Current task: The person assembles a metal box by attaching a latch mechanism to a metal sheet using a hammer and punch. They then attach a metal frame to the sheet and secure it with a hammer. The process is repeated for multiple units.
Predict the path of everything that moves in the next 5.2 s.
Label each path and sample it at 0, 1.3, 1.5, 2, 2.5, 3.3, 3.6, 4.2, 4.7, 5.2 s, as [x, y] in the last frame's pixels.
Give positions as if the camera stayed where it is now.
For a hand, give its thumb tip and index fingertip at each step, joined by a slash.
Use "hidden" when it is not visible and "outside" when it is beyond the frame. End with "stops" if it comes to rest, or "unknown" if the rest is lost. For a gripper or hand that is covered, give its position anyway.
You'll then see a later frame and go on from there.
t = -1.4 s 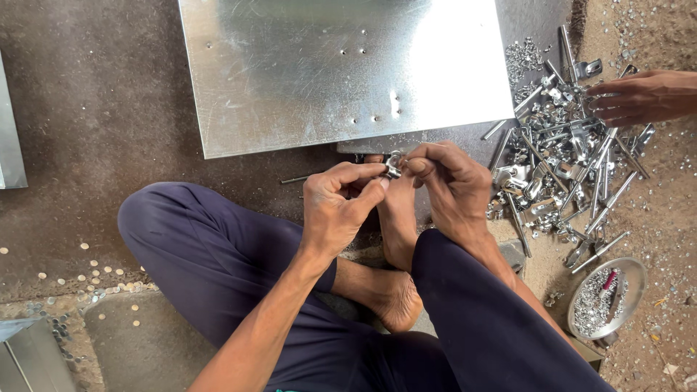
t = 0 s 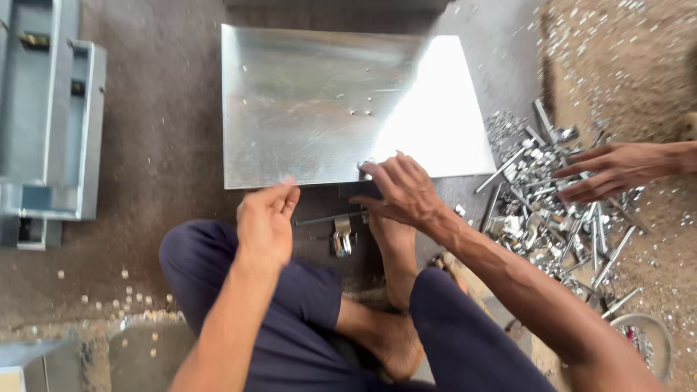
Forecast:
shiny sheet-metal door panel: [348, 109] [342, 96] [347, 92] [334, 95] [340, 106] [335, 108] [330, 109] [342, 95] [374, 86] [394, 97]
wooden-handled hammer: [457, 274] [457, 274] [457, 274] [457, 274] [457, 274] [413, 182] [431, 167] [429, 157] [483, 91] [466, 170]
grey steel anvil block: [351, 196] [388, 171] [391, 169] hidden hidden [384, 171] stops
left hand: [285, 176]/[281, 164] [356, 140]/[364, 143] [356, 131]/[361, 134] [348, 165]/[354, 166] [361, 182]/[356, 175] [353, 168]/[334, 149] [353, 169]/[335, 150] [354, 165]/[342, 151] [379, 157]/[377, 156] [375, 159]/[360, 145]
right hand: [359, 192]/[371, 164] [384, 177]/[400, 143] [375, 190]/[407, 145] [444, 155]/[439, 147] [456, 199]/[461, 196] [429, 227]/[424, 236] [434, 223]/[431, 213] [437, 199]/[440, 215] [441, 153]/[460, 148] [453, 227]/[448, 232]

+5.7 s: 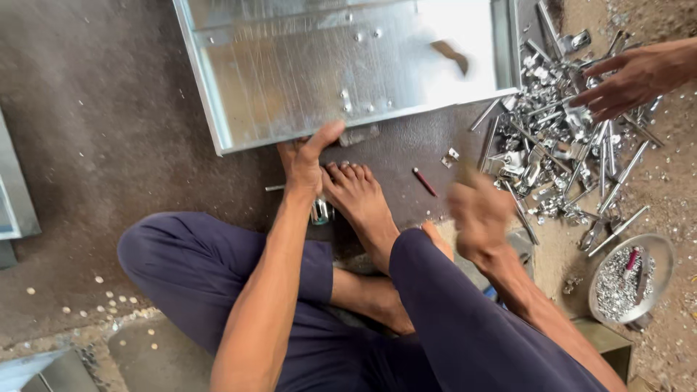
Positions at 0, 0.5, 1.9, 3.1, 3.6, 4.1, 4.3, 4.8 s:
shiny sheet-metal door panel: [351, 44] [348, 43] [366, 18] [366, 18] [366, 18] outside outside outside
wooden-handled hammer: [462, 125] [408, 150] [543, 240] hidden hidden hidden hidden hidden
small chrome latch staple: [450, 158] [450, 158] [406, 149] [399, 152] [401, 165] [370, 32] outside outside
left hand: [338, 128]/[317, 105] [338, 128]/[311, 103] [401, 156]/[399, 131] [393, 157]/[393, 147] [380, 144]/[380, 128] outside outside outside
right hand: [456, 186]/[455, 190] [432, 210]/[438, 195] [529, 64]/[527, 66] [417, 149]/[416, 139] [413, 156]/[406, 142] [381, 56]/[384, 38] outside outside

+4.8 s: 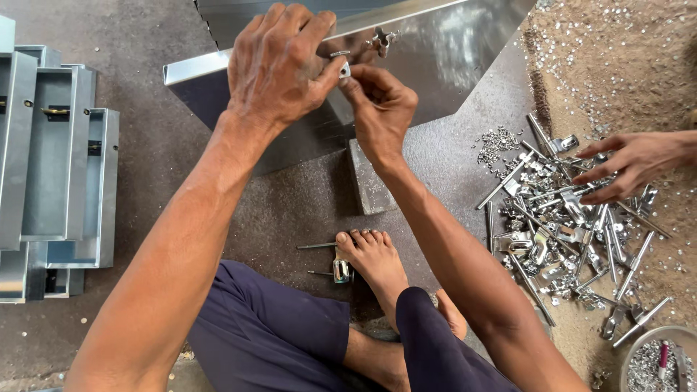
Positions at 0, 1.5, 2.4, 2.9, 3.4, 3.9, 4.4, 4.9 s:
shiny sheet-metal door panel: [370, 60] [365, 131] [366, 149] [375, 156] [372, 153] [369, 148] [397, 142] [392, 122]
wooden-handled hammer: hidden hidden [487, 298] [409, 235] [471, 220] [426, 223] [495, 271] [494, 267]
left hand: [340, 67]/[324, 25] [350, 192]/[352, 186] [363, 234]/[356, 217] [362, 235]/[353, 219] [361, 234]/[350, 218] [360, 227]/[346, 209] [364, 170]/[370, 169] [359, 170]/[354, 177]
right hand: [348, 82]/[352, 72] [397, 184]/[406, 177] [500, 328]/[518, 324] [424, 275]/[427, 284] [443, 286]/[439, 287] [451, 273]/[454, 273] [398, 223]/[423, 190] [381, 213]/[389, 176]

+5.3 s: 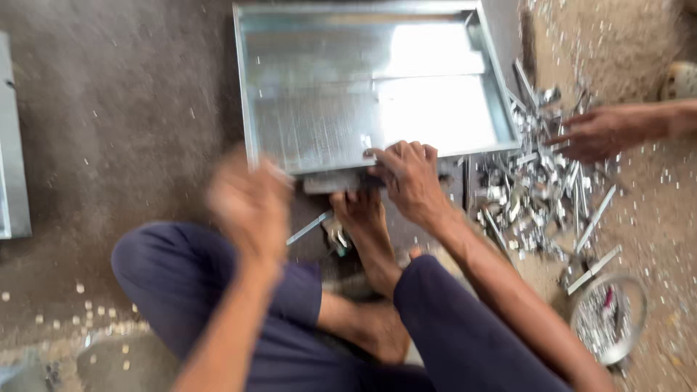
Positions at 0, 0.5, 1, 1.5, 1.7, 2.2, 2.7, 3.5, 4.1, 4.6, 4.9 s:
shiny sheet-metal door panel: [370, 87] [368, 75] [366, 86] [363, 88] [366, 75] [388, 65] [298, 145] [364, 96] [346, 132] stops
wooden-handled hammer: [470, 219] [468, 215] [416, 183] [417, 184] [431, 189] [467, 204] [475, 214] stops
sliding latch bolt with hasp: [333, 230] [333, 230] [333, 230] [333, 230] [333, 230] [333, 230] [334, 223] [335, 212] [360, 187] [370, 146] [370, 143]
small chrome bolt bracket: hidden hidden hidden hidden hidden hidden outside [244, 25] [274, 124] stops
small chrome latch staple: hidden hidden hidden hidden hidden hidden [238, 29] [259, 46] [292, 158] stops
small chrome bolt bracket: hidden hidden hidden hidden hidden hidden hidden hidden [391, 182] [420, 151] [422, 151]
left hand: [278, 152]/[270, 151] [281, 109]/[273, 128] [293, 135]/[272, 135] [296, 133]/[271, 123] [297, 134]/[272, 129] [360, 165]/[349, 129] [203, 63]/[232, 90] [337, 226]/[348, 208] [390, 179]/[388, 170] [424, 150]/[419, 148] [426, 148]/[423, 147]
right hand: [376, 165]/[370, 148] [477, 253]/[490, 251] [426, 229]/[423, 228] [340, 206]/[338, 200] [354, 199]/[356, 193] [478, 237]/[489, 231] [447, 248]/[428, 227] [552, 164]/[504, 156] [496, 151]/[496, 149] [477, 83]/[477, 79] [480, 94]/[477, 93]

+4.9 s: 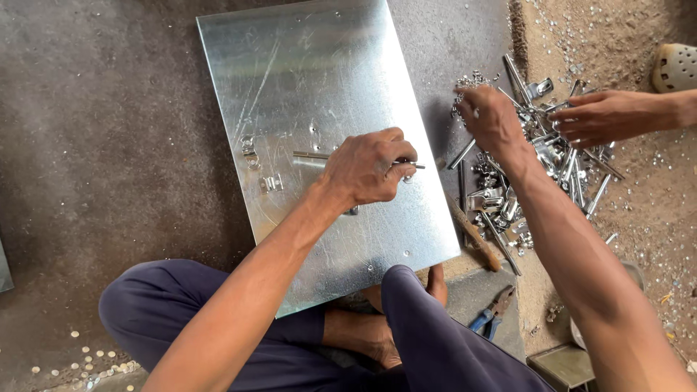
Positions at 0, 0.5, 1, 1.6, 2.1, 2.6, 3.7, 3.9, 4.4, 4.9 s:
shiny sheet-metal door panel: [325, 147] [325, 147] [325, 147] [325, 147] [325, 147] [325, 147] [530, 99] [441, 83] [300, 128] [282, 94]
sliding latch bolt with hasp: [351, 170] [315, 167] [294, 158] [278, 145] [278, 146] [280, 156] hidden hidden [361, 210] [350, 170]
small chrome bolt bracket: [406, 173] [377, 156] [346, 138] [298, 129] [296, 136] [296, 137] hidden hidden hidden hidden
left hand: [409, 171]/[406, 169] [374, 150]/[373, 152] [345, 136]/[344, 135] [292, 139]/[291, 131] [294, 142]/[290, 129] [201, 189]/[193, 177] [456, 354]/[574, 261] [392, 260]/[478, 235] [276, 242]/[285, 229] [248, 145]/[263, 123]
right hand: [462, 98]/[459, 96] [455, 103]/[459, 104] [380, 96]/[386, 100] [300, 113]/[305, 113] [299, 106]/[304, 103] [312, 144]/[321, 120] [438, 189]/[440, 157] [340, 191]/[331, 169] [311, 213]/[310, 195] [328, 210]/[337, 164]

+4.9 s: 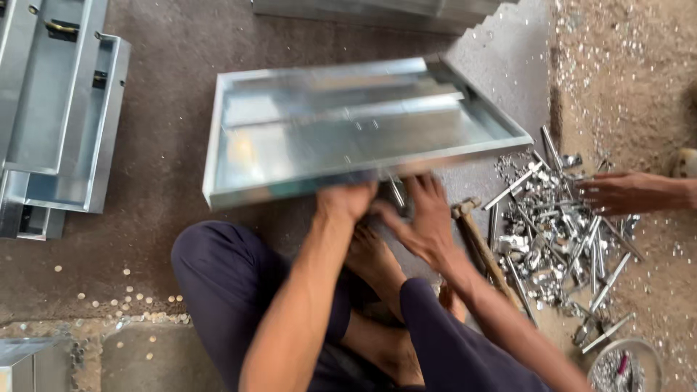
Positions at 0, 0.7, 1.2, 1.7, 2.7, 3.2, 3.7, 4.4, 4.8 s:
shiny sheet-metal door panel: [354, 131] [344, 139] [351, 157] [354, 150] [355, 167] [399, 156] [397, 149] [392, 144] [387, 157]
wooden-handled hammer: [485, 253] [483, 273] [482, 288] [427, 175] [417, 206] [482, 155] [479, 148] [436, 164] [442, 184]
sliding latch bolt with hasp: [396, 192] [367, 214] [375, 248] [372, 243] [373, 257] [412, 244] [409, 233] [407, 224] [403, 239]
left hand: [326, 154]/[343, 140] [318, 164]/[339, 153] [336, 191]/[354, 185] [338, 190]/[354, 186] [342, 191]/[356, 189] [375, 208]/[388, 207] [392, 236]/[403, 236] [365, 204]/[408, 180] [368, 198]/[411, 185]
right hand: [384, 202]/[396, 174] [415, 204]/[429, 192] [504, 329]/[501, 324] [435, 237]/[435, 247] [440, 246]/[436, 264] [465, 216]/[478, 217] [458, 206]/[473, 208] [450, 215]/[448, 239] [448, 232]/[446, 247]

